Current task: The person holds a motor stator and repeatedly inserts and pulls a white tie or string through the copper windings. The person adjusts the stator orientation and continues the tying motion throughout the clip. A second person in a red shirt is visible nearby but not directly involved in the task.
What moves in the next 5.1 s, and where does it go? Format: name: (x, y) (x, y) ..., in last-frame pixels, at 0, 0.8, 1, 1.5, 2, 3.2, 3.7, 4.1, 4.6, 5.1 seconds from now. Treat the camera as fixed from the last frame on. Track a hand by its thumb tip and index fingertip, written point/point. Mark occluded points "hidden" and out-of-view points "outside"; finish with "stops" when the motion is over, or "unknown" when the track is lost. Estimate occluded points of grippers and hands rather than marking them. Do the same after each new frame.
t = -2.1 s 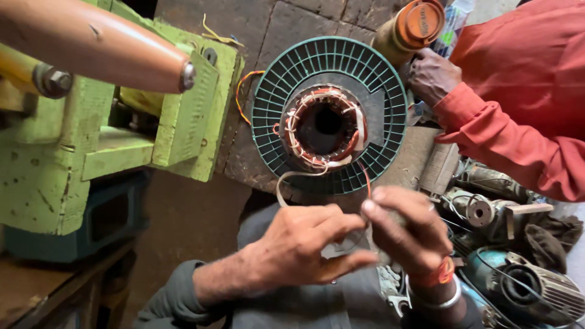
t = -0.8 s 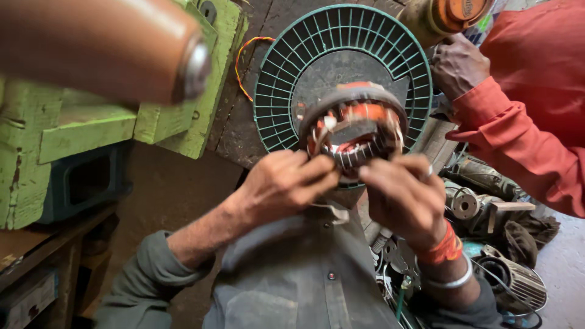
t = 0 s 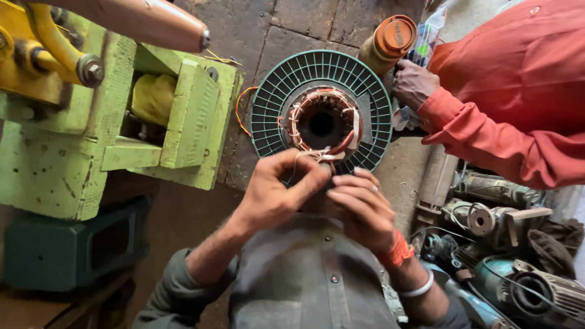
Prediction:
white tie string: (315, 156) (337, 161) (338, 164) (370, 181) (339, 170) (326, 157) (327, 156) (329, 156) (332, 159) (335, 168)
left hand: (323, 176)/(318, 178) (333, 190)/(338, 178) (337, 176)/(339, 173) (316, 174)/(323, 149) (326, 170)/(327, 152) (323, 168)/(322, 159) (323, 167)/(320, 156) (323, 169)/(319, 163) (330, 166)/(322, 161) (328, 173)/(319, 168)
right hand: (336, 201)/(339, 192) (351, 176)/(348, 176) (352, 181)/(337, 171) (468, 231)/(446, 231) (328, 177)/(347, 162) (341, 172)/(347, 165) (338, 174)/(345, 173) (339, 154)/(347, 157) (345, 167)/(356, 176) (351, 178)/(361, 189)

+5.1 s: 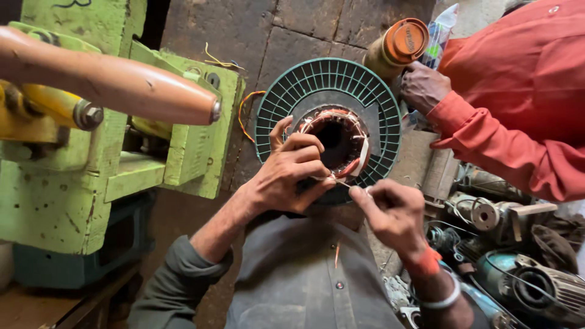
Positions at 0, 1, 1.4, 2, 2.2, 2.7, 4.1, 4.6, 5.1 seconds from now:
motor stator with copper windings: (331, 142) (315, 120) (317, 128) (325, 130) (325, 130) (328, 134) (336, 138) stops
white tie string: (342, 183) (360, 192) (380, 184) (331, 190) (313, 191) (321, 205) (314, 191) (316, 166) (347, 178)
copper wire lacing needle: hidden hidden hidden (421, 219) (404, 204) (365, 172) hidden hidden hidden
left hand: (333, 186)/(324, 180) (323, 156)/(323, 145) (322, 166)/(323, 152) (398, 266)/(396, 212) (376, 247)/(367, 239) (323, 180)/(321, 157) (323, 188)/(331, 181) (323, 187)/(315, 181) (335, 199)/(339, 189)
right hand: (356, 189)/(366, 200) (403, 219)/(413, 214) (430, 206)/(442, 199) (451, 209)/(451, 205) (397, 176)/(399, 176) (362, 156)/(362, 150) (341, 169)/(339, 159) (345, 206)/(341, 202) (376, 170)/(369, 159)

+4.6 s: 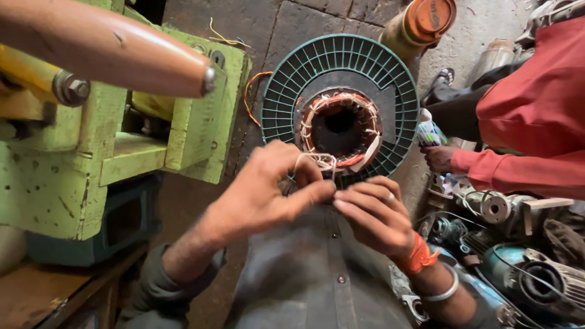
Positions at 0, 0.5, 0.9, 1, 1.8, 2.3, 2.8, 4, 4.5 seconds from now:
white tie string: (315, 163) (349, 176) (345, 185) (346, 182) (336, 180) (326, 179) (312, 178) (354, 184) (354, 188)
left hand: (323, 187)/(314, 179) (335, 198)/(340, 188) (334, 196)/(343, 182) (336, 195)/(347, 183) (333, 186)/(330, 171) (316, 194)/(318, 176) (313, 188)/(305, 168) (333, 177)/(325, 159) (336, 181)/(334, 163)
right hand: (345, 204)/(341, 201) (381, 169)/(374, 157) (374, 178)/(354, 169) (395, 171)/(369, 159) (485, 274)/(474, 276) (363, 172)/(364, 158) (308, 163)/(323, 162) (428, 197)/(417, 194) (393, 195)/(414, 192)

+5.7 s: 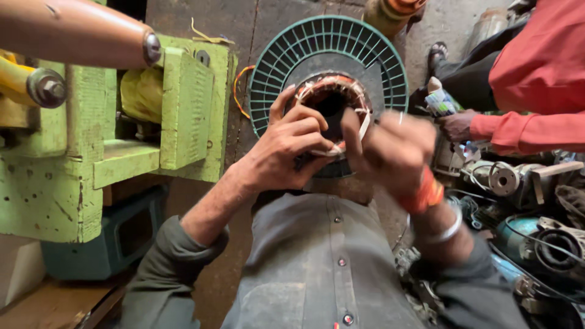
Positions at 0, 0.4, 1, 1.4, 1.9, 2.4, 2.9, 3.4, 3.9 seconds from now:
motor stator with copper windings: (332, 111) (333, 117) (330, 110) (333, 117) (326, 116) (322, 107) (314, 104) (323, 101) (323, 101)
white tie string: (329, 153) (340, 158) (335, 148) (344, 155) (340, 150) (354, 148) (340, 197) (341, 193) (331, 169)
left hand: (332, 162)/(331, 154) (328, 163)/(328, 156) (333, 159)/(323, 154) (334, 166)/(328, 154) (336, 156)/(336, 148) (339, 158)/(333, 138) (340, 178)/(348, 147) (362, 184)/(362, 170) (346, 156)/(348, 140)
right hand: (346, 116)/(369, 142) (378, 140)/(387, 164) (345, 108)/(360, 113) (375, 134)/(392, 158) (345, 129)/(367, 149) (380, 160)/(376, 167) (389, 194)/(393, 175) (328, 193)/(327, 189) (317, 219)/(317, 210)

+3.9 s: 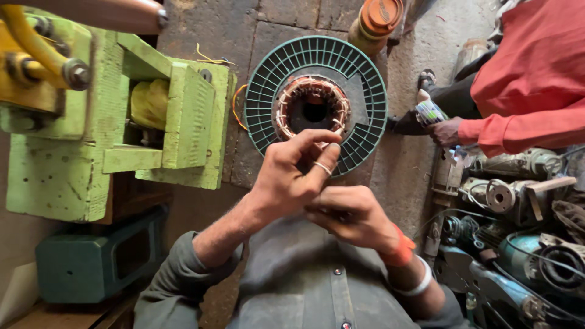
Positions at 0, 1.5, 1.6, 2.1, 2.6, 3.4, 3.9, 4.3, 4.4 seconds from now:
motor stator with copper windings: (312, 111) (312, 111) (312, 111) (312, 111) (312, 111) (327, 135) (326, 132) (320, 116) (320, 116)
white tie string: (323, 168) (299, 140) (300, 140) (304, 146) (315, 151) (299, 146) (299, 146) (299, 119) (297, 126)
copper wire lacing needle: hidden (336, 175) (334, 175) (366, 154) (402, 130) (362, 165) (339, 185) hidden hidden
left hand: (335, 154)/(336, 140) (338, 190)/(320, 184) (339, 191)/(321, 187) (328, 172)/(318, 172) (296, 101)/(277, 66) (310, 141)/(293, 110) (306, 137)/(292, 102) (314, 176)/(311, 147) (324, 187)/(312, 161)
right hand: (312, 218)/(312, 209) (351, 158)/(345, 150) (350, 164)/(340, 156) (324, 201)/(319, 185) (392, 161)/(393, 156) (354, 170)/(352, 165) (329, 170)/(324, 158) (324, 137)/(318, 130) (325, 139)/(317, 132)

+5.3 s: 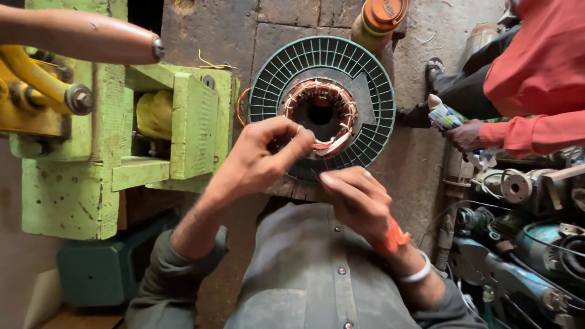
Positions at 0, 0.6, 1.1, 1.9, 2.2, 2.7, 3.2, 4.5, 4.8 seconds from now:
motor stator with copper windings: (319, 116) (319, 116) (319, 116) (319, 116) (319, 116) (319, 116) (329, 126) stops
white tie string: (302, 133) (344, 156) (333, 159) (330, 169) (326, 154) (325, 156) (347, 148) (334, 156) (333, 154)
copper wire lacing needle: hidden (361, 168) hidden hidden (352, 163) (374, 182) (388, 167) hidden hidden
left hand: (312, 148)/(310, 145) (327, 173)/(324, 162) (321, 180)/(323, 170) (315, 172)/(324, 164) (302, 175)/(320, 129) (327, 162)/(321, 154) (325, 166)/(323, 151) (340, 168)/(336, 155) (340, 166)/(336, 155)
right hand: (328, 183)/(327, 175) (390, 159)/(388, 146) (347, 162)/(340, 157) (333, 178)/(331, 174) (363, 187)/(365, 197) (447, 214)/(438, 230) (458, 173)/(448, 191) (378, 174)/(399, 158) (352, 168)/(356, 158)

